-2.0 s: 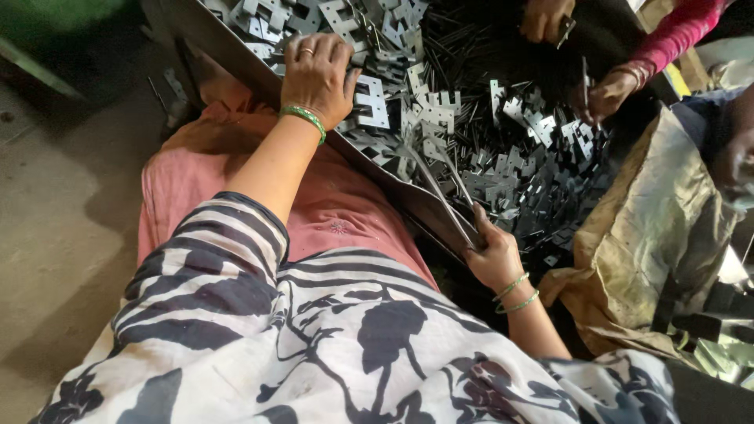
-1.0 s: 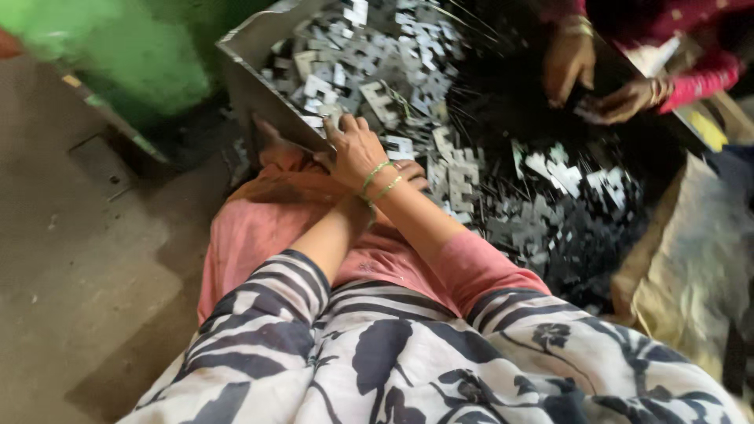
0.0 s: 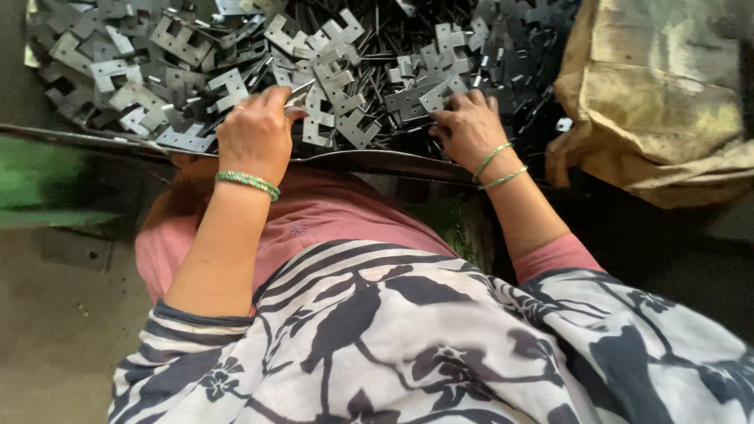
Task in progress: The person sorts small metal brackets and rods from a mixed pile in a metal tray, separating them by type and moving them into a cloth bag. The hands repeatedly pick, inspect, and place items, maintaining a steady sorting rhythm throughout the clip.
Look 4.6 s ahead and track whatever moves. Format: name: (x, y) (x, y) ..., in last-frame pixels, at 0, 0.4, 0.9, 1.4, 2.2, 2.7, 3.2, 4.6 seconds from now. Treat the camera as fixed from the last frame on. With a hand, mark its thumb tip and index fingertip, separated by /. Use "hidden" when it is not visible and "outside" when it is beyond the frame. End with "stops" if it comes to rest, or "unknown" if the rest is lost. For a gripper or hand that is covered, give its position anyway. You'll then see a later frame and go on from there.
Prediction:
notched steel hinge plate: (280, 97) (260, 101) (263, 84) (423, 109) (356, 135) outside (686, 18) hidden
notched steel hinge plate: hidden hidden (482, 115) (475, 101) (361, 137) outside (692, 19) hidden
notched steel hinge plate: hidden hidden hidden hidden hidden hidden (348, 77) (371, 118)
notched steel hinge plate: hidden hidden hidden hidden (398, 103) (398, 103) (398, 103) (457, 84)
left hand: (295, 111)/(283, 97) (274, 105)/(263, 91) (256, 39)/(264, 26) (410, 100)/(411, 100) (340, 89)/(376, 97) (357, 142)/(386, 129) (353, 78)/(358, 64) (344, 135)/(350, 115)
right hand: (437, 134)/(437, 121) (468, 140)/(458, 134) (479, 113)/(475, 103) (500, 91)/(503, 83) (381, 170)/(360, 130) (680, 21)/(699, 0) (426, 97)/(407, 62) (450, 82)/(441, 48)

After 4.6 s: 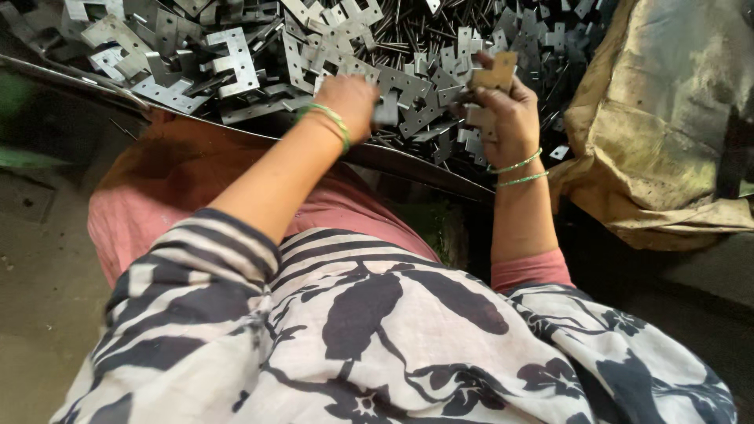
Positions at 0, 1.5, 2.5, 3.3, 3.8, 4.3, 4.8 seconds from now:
notched steel hinge plate: (384, 108) (681, 85) hidden hidden hidden hidden hidden
notched steel hinge plate: (492, 92) (685, 85) hidden hidden hidden hidden hidden
notched steel hinge plate: hidden hidden (342, 93) (372, 89) (652, 101) (694, 94) (694, 94)
notched steel hinge plate: hidden hidden (452, 91) (397, 80) (652, 101) (699, 94) (699, 94)
left hand: (357, 118)/(367, 100) (336, 81)/(335, 79) (340, 108)/(337, 107) (355, 33)/(395, 46) (391, 97)/(392, 92) (393, 63)/(387, 56) (400, 71)/(424, 39)
right hand: (479, 90)/(477, 55) (573, 73)/(580, 41) (463, 99)/(465, 82) (409, 111)/(415, 60) (636, 84)/(652, 48) (528, 92)/(517, 69) (445, 129)/(424, 120)

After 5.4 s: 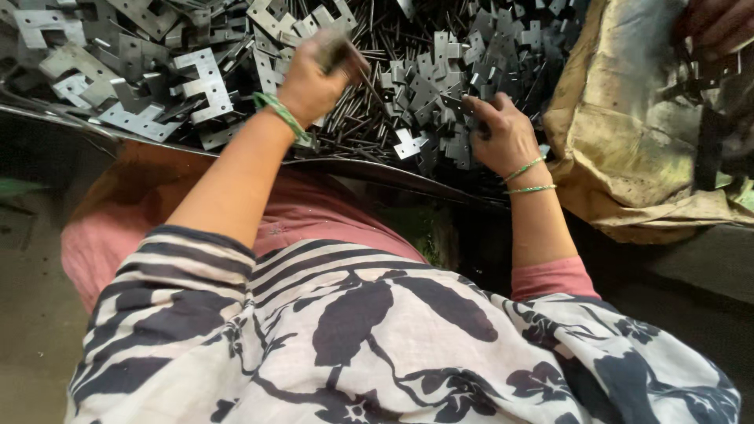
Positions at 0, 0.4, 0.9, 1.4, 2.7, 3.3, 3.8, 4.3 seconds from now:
notched steel hinge plate: (335, 52) (320, 96) (544, 57) (658, 73) hidden hidden hidden hidden
notched steel hinge plate: (469, 112) (426, 68) (544, 57) (663, 73) hidden hidden hidden hidden
notched steel hinge plate: hidden hidden hidden hidden (293, 92) (361, 135) (705, 68) (659, 76)
notched steel hinge plate: hidden hidden hidden hidden (454, 86) (369, 140) (705, 68) (664, 78)
thin steel rod: (368, 82) (350, 109) hidden hidden hidden hidden hidden hidden
left hand: (359, 62)/(364, 55) (324, 66)/(345, 55) (323, 123)/(306, 88) (313, 117)/(308, 108) (311, 65)/(316, 47) (365, 91)/(391, 105) (212, 91)/(216, 94) unknown
right hand: (478, 129)/(468, 99) (437, 90)/(445, 64) (548, 88)/(561, 69) (517, 74)/(516, 61) (463, 78)/(470, 35) (383, 156)/(365, 119) (662, 84)/(703, 39) (416, 159)/(414, 138)

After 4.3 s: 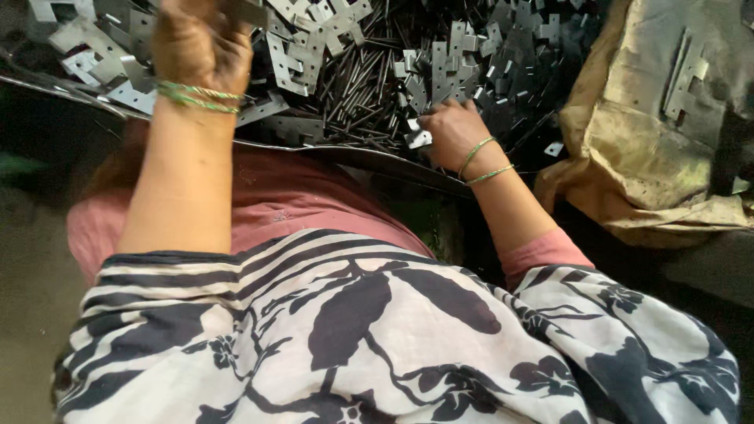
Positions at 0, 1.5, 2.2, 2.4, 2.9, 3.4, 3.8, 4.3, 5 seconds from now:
notched steel hinge plate: hidden (362, 127) (701, 85) (690, 89) (690, 89) hidden hidden hidden hidden
notched steel hinge plate: (292, 64) (292, 64) (317, 65) (359, 52) (355, 53) (332, 38) (371, 102) (461, 83) (701, 90)
notched steel hinge plate: hidden hidden hidden hidden (446, 129) (492, 77) (405, 105) (464, 86) (704, 92)
right hand: (428, 152)/(427, 131) (393, 144)/(363, 108) (680, 108)/(711, 68) (540, 116)/(528, 85) (448, 135)/(446, 121) (502, 96)/(513, 76) (417, 128)/(428, 86) (474, 107)/(471, 70) (597, 70)/(597, 61)

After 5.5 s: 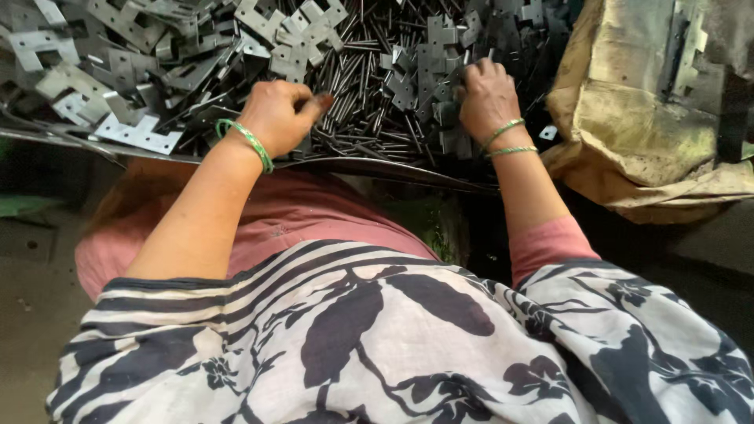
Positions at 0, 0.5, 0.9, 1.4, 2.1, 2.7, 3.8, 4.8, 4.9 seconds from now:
notched steel hinge plate: hidden (245, 71) (343, 112) (249, 52) (534, 40) (662, 47) (662, 47) hidden hidden
notched steel hinge plate: hidden (426, 114) (420, 120) (476, 90) (534, 40) (667, 47) (667, 47) hidden hidden
notched steel hinge plate: hidden hidden hidden hidden hidden hidden (327, 92) (369, 106) (423, 83)
left hand: (323, 104)/(308, 106) (250, 81)/(248, 33) (340, 120)/(331, 110) (289, 51)/(289, 48) (332, 114)/(315, 84) (229, 96)/(228, 90) (314, 92)/(310, 84) (379, 107)/(387, 102) (360, 135)/(348, 119)
right hand: (463, 89)/(468, 80) (440, 121)/(438, 91) (440, 125)/(429, 96) (488, 70)/(490, 58) (542, 69)/(547, 55) (456, 83)/(425, 52) (425, 135)/(414, 121) (401, 127)/(389, 93) (455, 100)/(439, 79)

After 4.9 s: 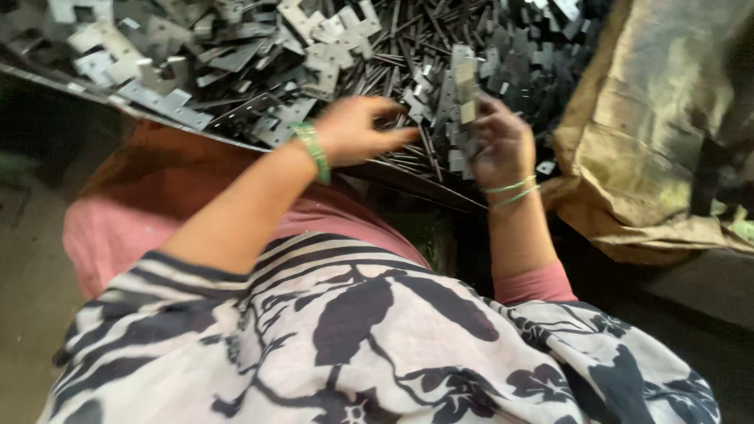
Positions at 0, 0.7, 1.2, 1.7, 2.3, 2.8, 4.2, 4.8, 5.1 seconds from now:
notched steel hinge plate: (467, 97) (680, 125) hidden hidden hidden hidden hidden hidden hidden
notched steel hinge plate: hidden (339, 98) (341, 26) (348, 51) (354, 71) (424, 110) hidden hidden hidden
notched steel hinge plate: hidden hidden (479, 129) (478, 128) (516, 111) (433, 115) hidden hidden hidden
notched steel hinge plate: hidden hidden hidden hidden hidden hidden (405, 57) (356, 57) (417, 111)
notched steel hinge plate: hidden hidden hidden hidden hidden hidden (515, 88) (491, 98) (429, 130)
left hand: (396, 133)/(384, 116) (337, 99)/(328, 89) (364, 41)/(378, 19) (399, 130)/(400, 114) (371, 57)/(379, 53) (446, 120)/(450, 110) (406, 65)/(404, 60) (382, 35)/(385, 36) (431, 94)/(432, 113)
right hand: (490, 119)/(478, 97) (502, 142)/(519, 96) (490, 140)/(485, 123) (499, 127)/(504, 109) (536, 98)/(536, 82) (449, 147)/(447, 92) (509, 110)/(532, 88) (480, 118)/(492, 82) (431, 148)/(436, 104)

